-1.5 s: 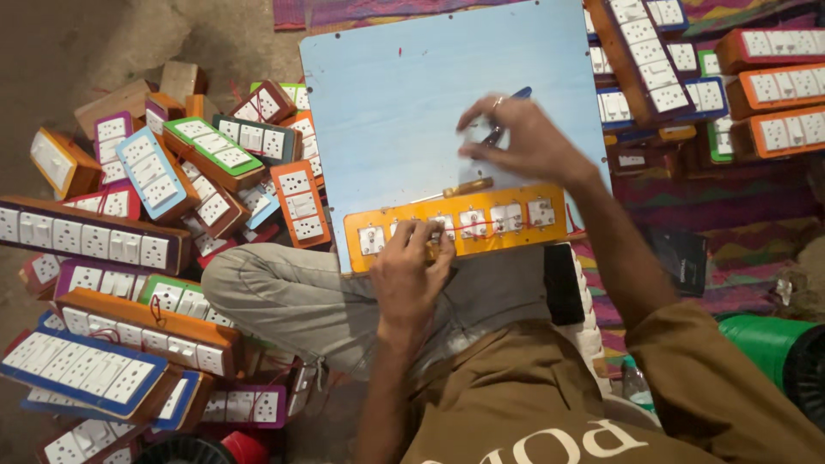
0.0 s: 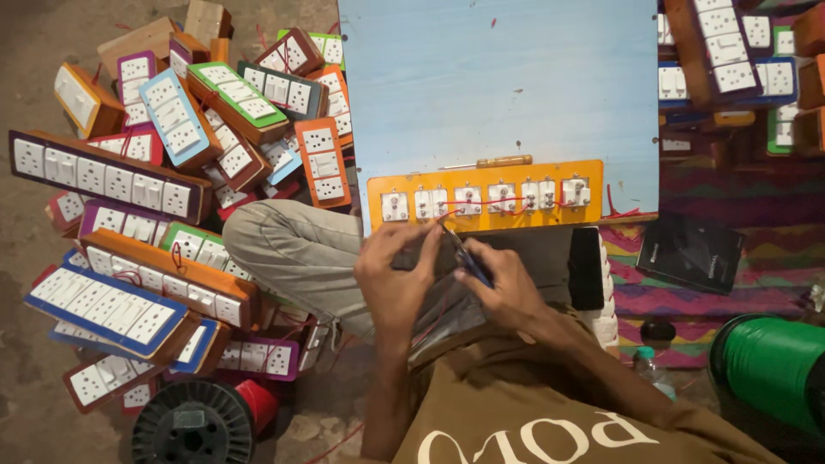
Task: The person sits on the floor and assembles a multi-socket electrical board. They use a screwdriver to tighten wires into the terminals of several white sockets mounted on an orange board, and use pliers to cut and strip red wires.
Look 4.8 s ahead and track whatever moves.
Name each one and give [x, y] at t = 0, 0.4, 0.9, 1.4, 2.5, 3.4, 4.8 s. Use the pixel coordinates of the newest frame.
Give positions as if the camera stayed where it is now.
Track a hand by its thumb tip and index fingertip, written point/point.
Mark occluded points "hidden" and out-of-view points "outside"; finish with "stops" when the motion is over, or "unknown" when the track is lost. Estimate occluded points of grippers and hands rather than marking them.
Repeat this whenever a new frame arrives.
blue-handled pliers: [469, 260] [488, 264] [503, 238] [501, 222] [501, 85] stops
amber-handled screwdriver: [489, 162] [489, 162] [489, 162] [489, 162] [489, 162] [515, 203] [500, 183]
red wire: [436, 222] [450, 238] [456, 211] [460, 203] [476, 206] [475, 201] [470, 199]
left hand: [435, 235]/[428, 226] [461, 269]/[442, 262] [452, 222]/[447, 211] [451, 206]/[447, 199] [487, 217]/[452, 216] [474, 208]/[455, 216] [468, 213]/[448, 218]
right hand: [454, 276]/[460, 261] [478, 280]/[482, 251] [502, 253]/[515, 204] [505, 254]/[508, 176] [487, 169]/[488, 134] [507, 205]/[503, 189] [511, 194]/[521, 157]

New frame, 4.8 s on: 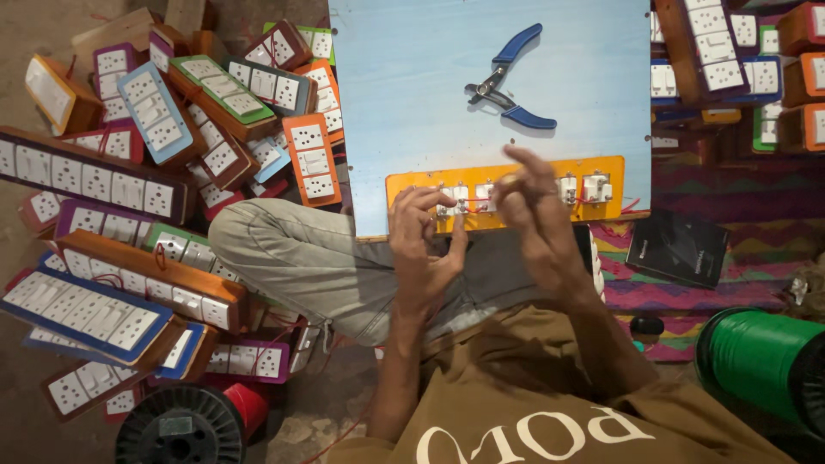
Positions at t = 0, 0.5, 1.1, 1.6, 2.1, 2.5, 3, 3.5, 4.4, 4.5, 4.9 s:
amber-handled screwdriver: [496, 189] [480, 223] [475, 221] [478, 224] [475, 232] [479, 223] [463, 213] [427, 238] [434, 222] [445, 214] [450, 205]
red wire: [464, 204] hidden hidden hidden [448, 217] [448, 208] hidden hidden [363, 267] [363, 270] [357, 265]
left hand: [462, 218]/[442, 223] [465, 217]/[444, 214] [457, 220]/[440, 224] [455, 219]/[442, 217] [458, 226]/[441, 228] [459, 216]/[423, 219] [448, 213]/[424, 216] [438, 223]/[413, 220] [436, 230]/[435, 211] [436, 233]/[436, 209] [434, 230]/[437, 204]
right hand: [505, 199]/[515, 161] [480, 208]/[488, 198] [493, 215]/[473, 199] [484, 220]/[461, 201] [474, 229]/[461, 206] [486, 219]/[491, 196] [457, 209]/[468, 184] [440, 236]/[425, 223] [456, 204]/[439, 199] [465, 193]/[449, 189] [477, 174]/[465, 164]

